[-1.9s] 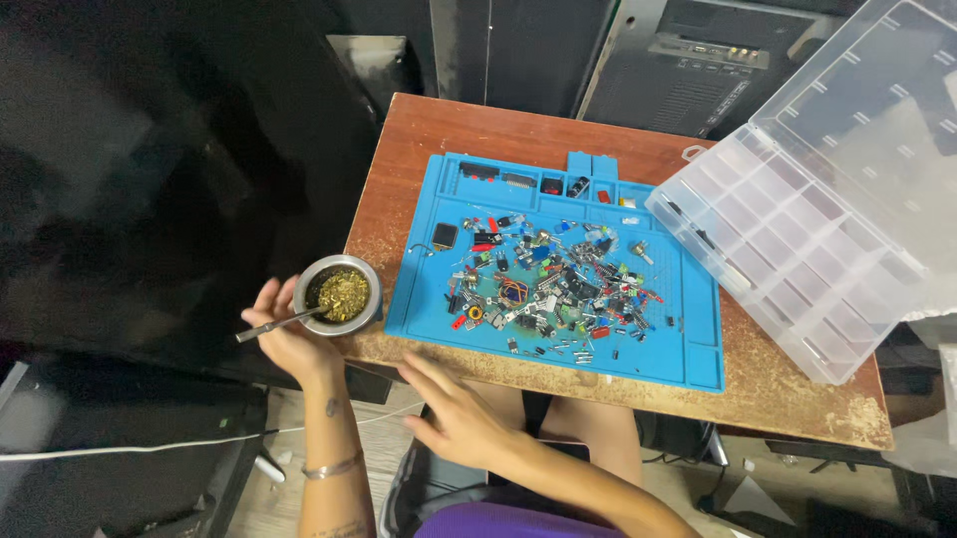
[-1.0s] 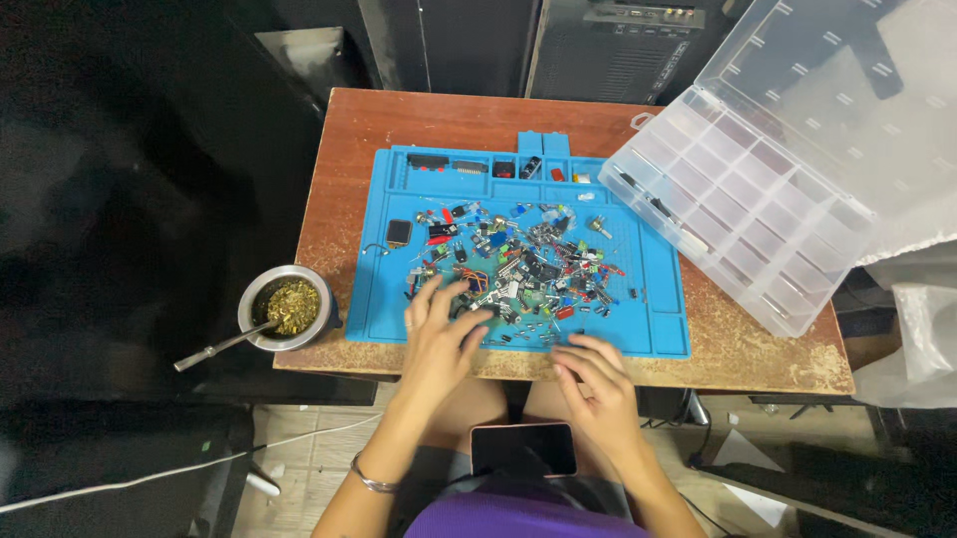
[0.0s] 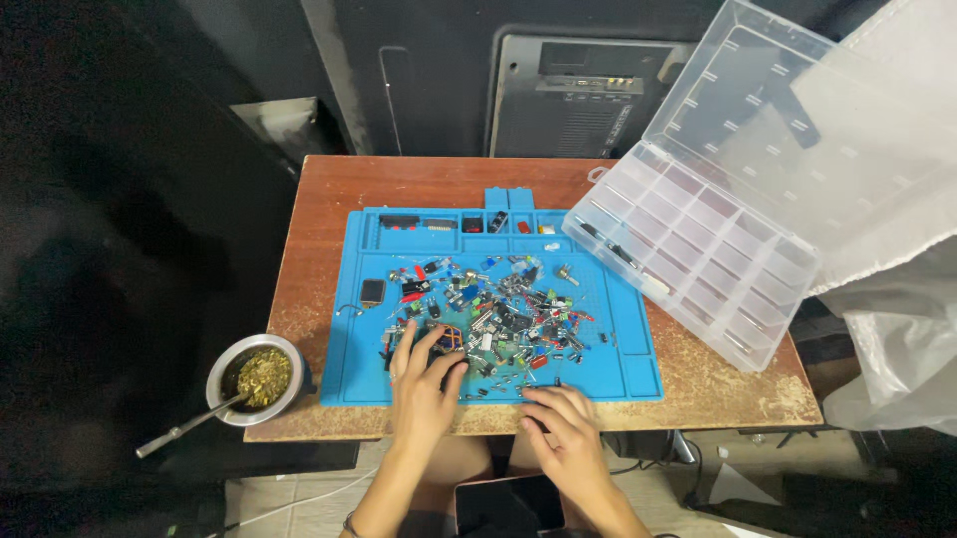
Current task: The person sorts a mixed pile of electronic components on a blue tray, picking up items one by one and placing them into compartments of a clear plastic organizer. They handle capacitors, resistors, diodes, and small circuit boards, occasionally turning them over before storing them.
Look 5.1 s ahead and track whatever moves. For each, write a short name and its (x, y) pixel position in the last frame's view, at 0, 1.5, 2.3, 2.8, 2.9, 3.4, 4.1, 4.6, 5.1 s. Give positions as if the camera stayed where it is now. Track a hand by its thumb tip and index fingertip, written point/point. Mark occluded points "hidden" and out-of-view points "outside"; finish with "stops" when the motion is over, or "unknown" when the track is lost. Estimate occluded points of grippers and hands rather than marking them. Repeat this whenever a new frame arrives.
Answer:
small black module: hidden (539, 286) (547, 288) (509, 363) (511, 366) (456, 287) (406, 242) (417, 244) (421, 245)
tiny dark electronic component: hidden hidden hidden (523, 354) (523, 356) (558, 350) (599, 357) stops
left hand: (462, 364)/(464, 356) (424, 362)/(422, 334) (428, 362)/(419, 330) (501, 375)/(506, 346) (510, 376)/(513, 351) (453, 300)/(452, 284) (395, 237)/(397, 229) (407, 241)/(410, 237) (412, 245)/(409, 240)
right hand: (524, 419)/(520, 411) (534, 288)/(530, 272) (540, 290)/(543, 285) (522, 372)/(518, 358) (521, 378)/(519, 365) (564, 359)/(565, 352) (605, 358)/(603, 357) (602, 356)/(601, 356) (597, 356)/(595, 357)

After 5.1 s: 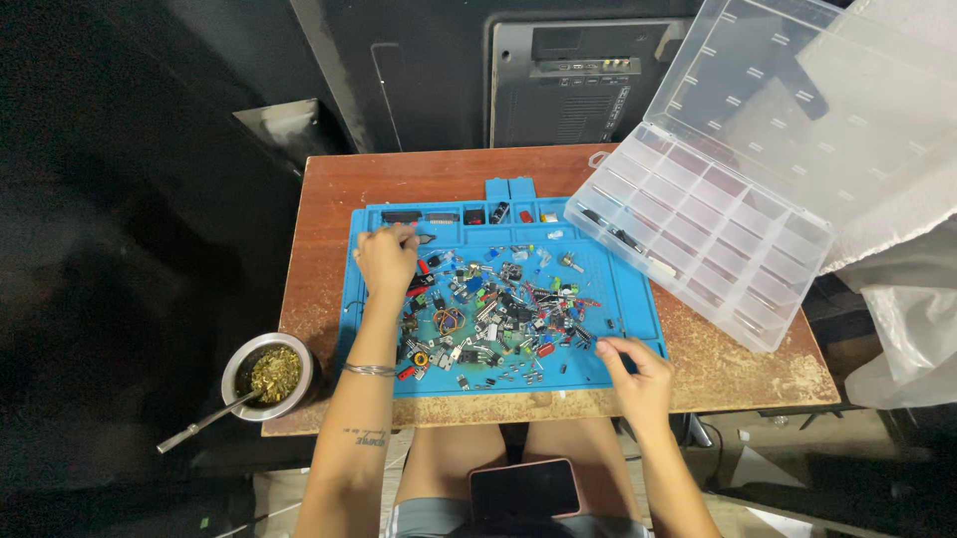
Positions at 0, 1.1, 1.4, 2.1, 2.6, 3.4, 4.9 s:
blue micro servo with orange cable: (449, 320) (449, 320) (449, 320) (450, 312) (518, 316) (631, 312) (556, 354)
tiny dark electronic component: (597, 341) (539, 222) hidden hidden hidden hidden hidden
left hand: (414, 240)/(412, 235) (402, 384)/(409, 377) (405, 384)/(410, 379) (449, 320)/(445, 308) (505, 329)/(495, 307) (435, 337)/(437, 332) (516, 354)/(527, 343)
right hand: (601, 342)/(599, 343) (558, 233)/(549, 234) (567, 239)/(547, 231) (545, 296)/(539, 287) (515, 335)/(523, 315) (642, 323)/(633, 307) (558, 370)/(560, 340)

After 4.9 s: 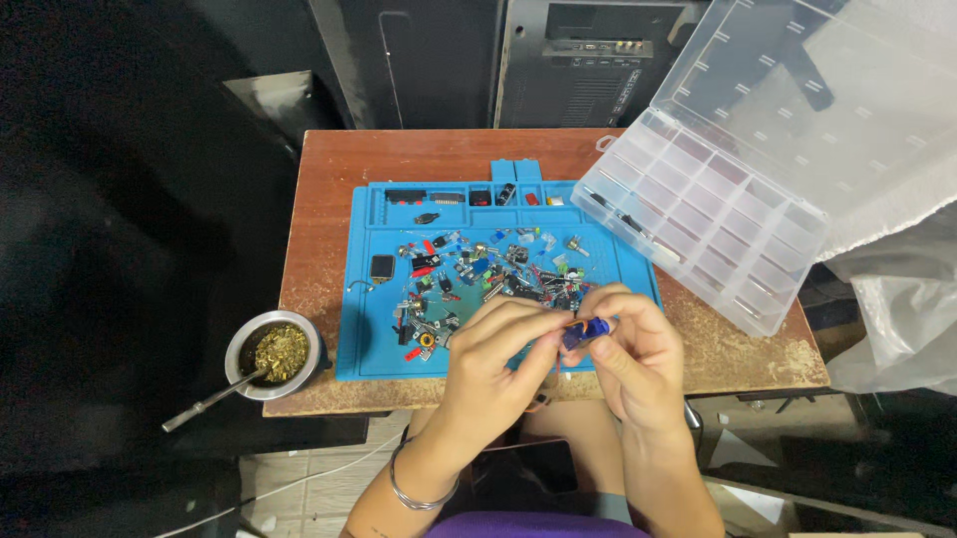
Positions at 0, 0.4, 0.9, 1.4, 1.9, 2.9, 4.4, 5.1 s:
blue micro servo with orange cable: (583, 332) (577, 334) (580, 328) (577, 339) (563, 343) (541, 344) (543, 332) (556, 332)
left hand: (558, 328)/(570, 317) (553, 339)/(558, 336) (556, 347)/(573, 335) (574, 353)/(566, 344) (574, 360)/(561, 322) (547, 344)/(539, 329) (541, 346)/(539, 318) (549, 356)/(550, 328)
right hand: (597, 345)/(597, 316) (585, 347)/(587, 321) (591, 337)/(585, 311) (593, 354)/(583, 331) (574, 355)/(570, 333) (536, 350)/(548, 329) (549, 341)/(555, 307) (558, 336)/(558, 309)

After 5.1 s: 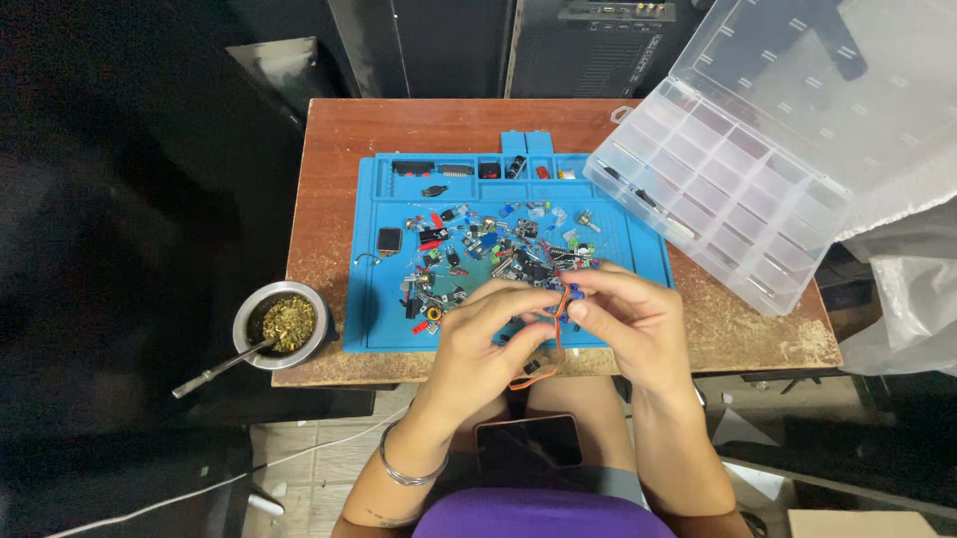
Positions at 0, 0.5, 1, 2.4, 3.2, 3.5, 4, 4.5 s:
blue micro servo with orange cable: (568, 300) (563, 314) (558, 308) (525, 331) (526, 331) (528, 321) (533, 325) (529, 344)
left hand: (561, 325)/(563, 296) (563, 338)/(557, 305) (557, 330)/(550, 296) (521, 316)/(523, 277) (523, 331)/(522, 304) (531, 335)/(504, 299) (544, 340)/(495, 312) (543, 359)/(501, 322)
right hand: (569, 306)/(569, 279) (561, 328)/(561, 297) (560, 321)/(560, 293) (521, 338)/(533, 318) (535, 341)/(530, 351) (523, 345)/(547, 302) (532, 339)/(543, 315) (528, 342)/(534, 335)

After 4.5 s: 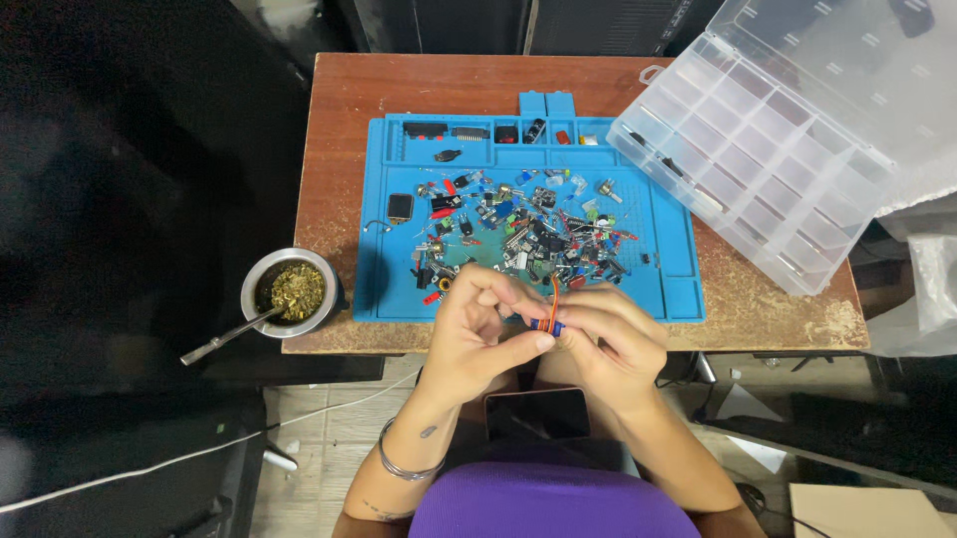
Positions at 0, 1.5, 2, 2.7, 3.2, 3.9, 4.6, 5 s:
left hand: (559, 342)/(516, 301) (549, 330)/(533, 297) (551, 333)/(544, 309) (547, 324)/(546, 310) (556, 341)/(523, 333) (548, 337)/(513, 349) (551, 350)/(545, 314) (544, 350)/(552, 315)
right hand: (545, 324)/(552, 317) (539, 334)/(554, 315) (549, 341)/(571, 318) (542, 334)/(554, 322) (598, 336)/(565, 297) (567, 317)/(563, 318) (566, 343)/(573, 339) (557, 349)/(569, 348)

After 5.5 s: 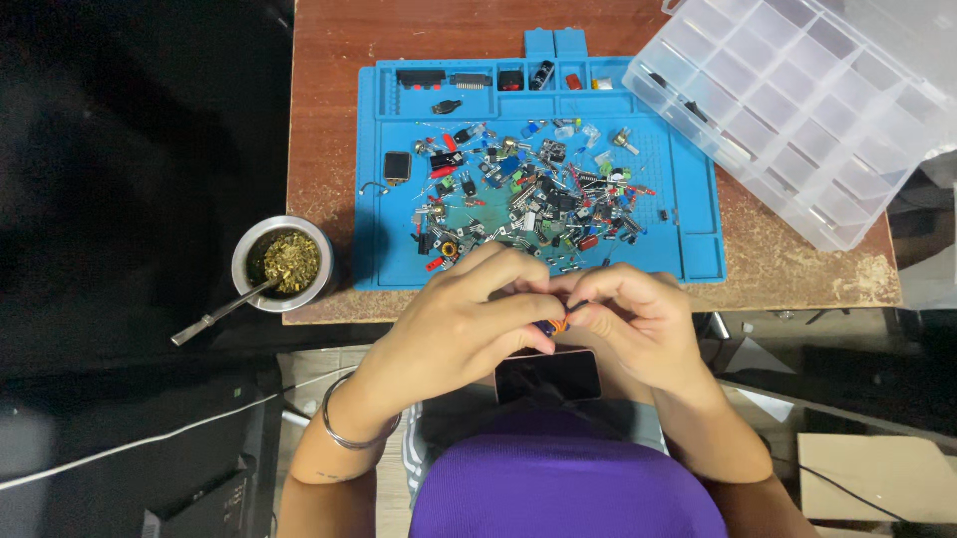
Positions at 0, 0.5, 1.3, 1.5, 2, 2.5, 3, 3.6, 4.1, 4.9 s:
blue micro servo with orange cable: (553, 324) (554, 315) (551, 302) (551, 299) (562, 294) (572, 284) (568, 310) (572, 286) (579, 144) (614, 83)
left hand: (557, 342)/(561, 321) (556, 331)/(560, 308) (554, 317)/(557, 291) (552, 309)/(557, 291) (564, 304)/(562, 287) (572, 296)/(567, 284) (572, 328)/(584, 294) (565, 294)/(567, 276) (572, 164)/(571, 138) (599, 102)/(604, 105)
right hand: (574, 315)/(573, 308) (573, 303)/(570, 292) (560, 313)/(579, 275) (559, 310)/(571, 269) (569, 313)/(578, 267) (575, 303)/(576, 278) (575, 325)/(574, 306) (577, 317)/(579, 279) (655, 256)/(670, 237) (676, 250)/(686, 241)

